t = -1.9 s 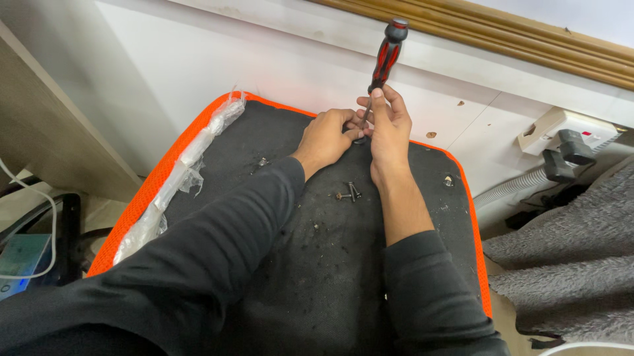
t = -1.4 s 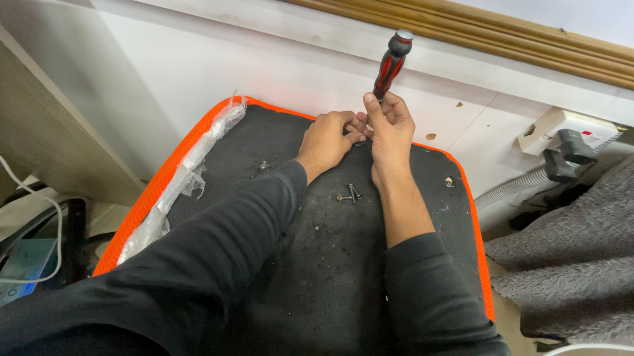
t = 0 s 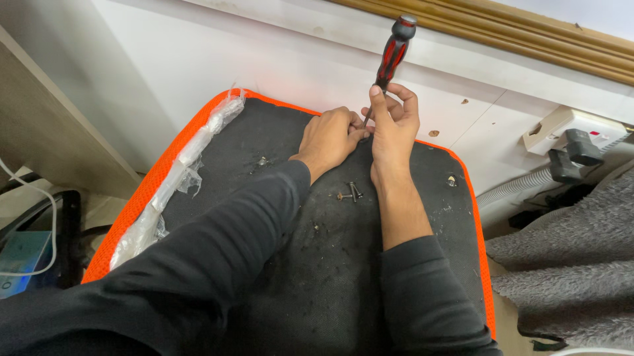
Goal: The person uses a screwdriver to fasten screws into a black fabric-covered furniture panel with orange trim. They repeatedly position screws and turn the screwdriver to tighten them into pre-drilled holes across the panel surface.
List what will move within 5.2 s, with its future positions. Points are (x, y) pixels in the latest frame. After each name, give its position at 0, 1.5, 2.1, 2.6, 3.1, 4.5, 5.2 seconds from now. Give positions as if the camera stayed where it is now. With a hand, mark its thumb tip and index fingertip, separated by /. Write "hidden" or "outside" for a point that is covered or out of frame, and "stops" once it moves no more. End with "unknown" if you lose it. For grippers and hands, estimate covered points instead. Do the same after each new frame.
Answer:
right hand: (375, 88)/(386, 87) (387, 86)/(392, 82) (386, 89)/(391, 85) (381, 88)/(391, 86) (378, 86)/(393, 83) stops

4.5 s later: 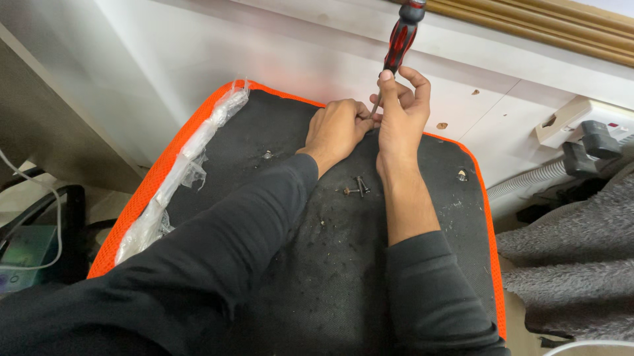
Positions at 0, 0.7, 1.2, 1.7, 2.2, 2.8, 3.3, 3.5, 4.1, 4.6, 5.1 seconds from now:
red and black screwdriver: (393, 61) (400, 63) (397, 63) (388, 65) (386, 67) (399, 70) (406, 73) (409, 72) (405, 68) stops
right hand: (385, 74)/(398, 70) (384, 74)/(397, 70) (387, 76)/(398, 71) (379, 80)/(390, 77) (383, 85)/(393, 82) (378, 100)/(386, 98) (379, 100)/(387, 98) (380, 100)/(391, 99) (381, 101)/(386, 95) stops

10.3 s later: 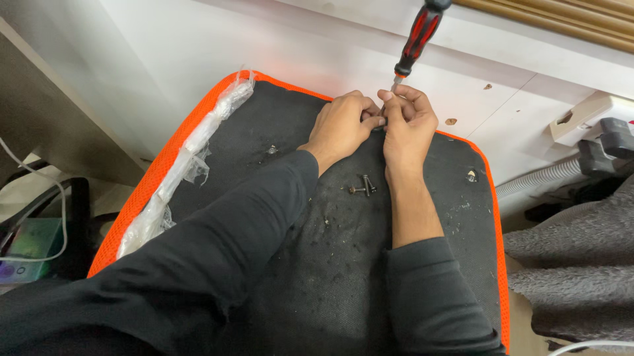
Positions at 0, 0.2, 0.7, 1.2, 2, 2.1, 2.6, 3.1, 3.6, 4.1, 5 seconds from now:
red and black screwdriver: (407, 59) (408, 62) (410, 61) (411, 58) (429, 65) (429, 65) (450, 69) (460, 81) (441, 72) (409, 63) (417, 58)
left hand: (383, 121)/(373, 116) (382, 123)/(369, 116) (383, 121)/(371, 117) (380, 120)/(373, 115) (376, 125)/(378, 112) (376, 128)/(378, 114) (378, 127)/(376, 114) (383, 133)/(378, 111) (383, 131)/(374, 112) (380, 119)/(377, 113) (384, 112)/(391, 101)
right hand: (385, 93)/(391, 90) (381, 96)/(390, 94) (386, 96)/(390, 91) (386, 95)/(390, 92) (392, 95)/(402, 90) (393, 96)/(401, 91) (403, 93)/(447, 72) (416, 104)/(482, 78) (403, 101)/(466, 65) (391, 101)/(439, 49) (406, 69)/(435, 46)

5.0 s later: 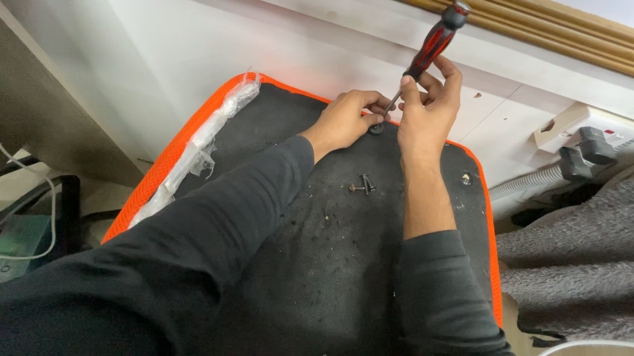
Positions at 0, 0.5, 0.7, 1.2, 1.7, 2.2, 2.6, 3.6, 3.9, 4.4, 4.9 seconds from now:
left hand: (383, 118)/(391, 107) (383, 124)/(384, 118) stops
right hand: (406, 77)/(434, 56) (399, 72)/(418, 64) (400, 76)/(426, 59) (398, 76)/(420, 65) (398, 69)/(416, 64) (396, 73)/(417, 65) (401, 70)/(406, 67) (393, 69)/(409, 65) (400, 71)/(418, 59) (403, 66)/(415, 55) (401, 73)/(412, 64)

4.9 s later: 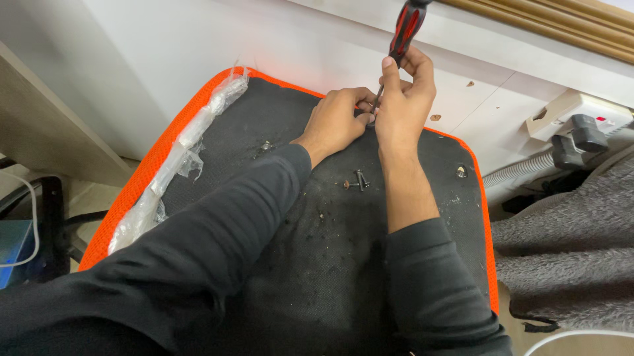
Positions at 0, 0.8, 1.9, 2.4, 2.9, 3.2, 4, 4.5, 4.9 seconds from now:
red and black screwdriver: (397, 51) (389, 56) (396, 108) (398, 115) (395, 115) (392, 115) (420, 93) (410, 71) (414, 66)
left hand: (368, 118)/(373, 107) (370, 118)/(372, 104) (372, 124)/(374, 119) (376, 133)/(372, 112) (374, 132)/(373, 109) (376, 129)/(364, 114) (379, 121)/(377, 111) (373, 120)/(372, 115) (371, 121)/(372, 113)
right hand: (387, 64)/(399, 55) (376, 65)/(397, 53) (398, 107)/(408, 99) (387, 113)/(411, 98) (384, 120)/(410, 100) (384, 119)/(406, 100) (412, 91)/(428, 81) (401, 77)/(420, 61) (404, 71)/(424, 54)

